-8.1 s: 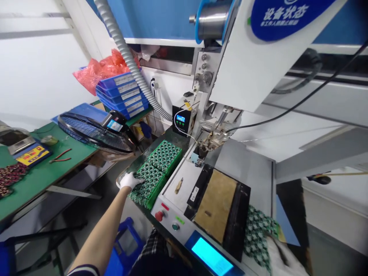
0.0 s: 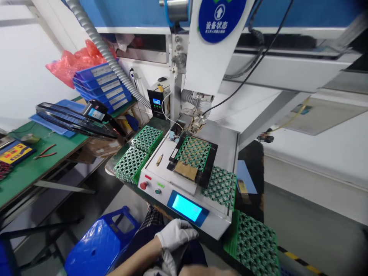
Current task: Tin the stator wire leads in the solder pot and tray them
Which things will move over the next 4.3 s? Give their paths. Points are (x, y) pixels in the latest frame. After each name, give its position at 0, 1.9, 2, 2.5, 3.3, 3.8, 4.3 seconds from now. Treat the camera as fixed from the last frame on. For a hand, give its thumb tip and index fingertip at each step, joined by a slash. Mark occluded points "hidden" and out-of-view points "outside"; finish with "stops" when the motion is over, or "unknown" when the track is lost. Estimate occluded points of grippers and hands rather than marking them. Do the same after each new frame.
white work glove: (166, 265) (146, 212) (140, 208) (104, 184) (90, 184) (77, 184) (39, 172)
left hand: (197, 235)/(193, 238) (138, 190)/(134, 190) unknown

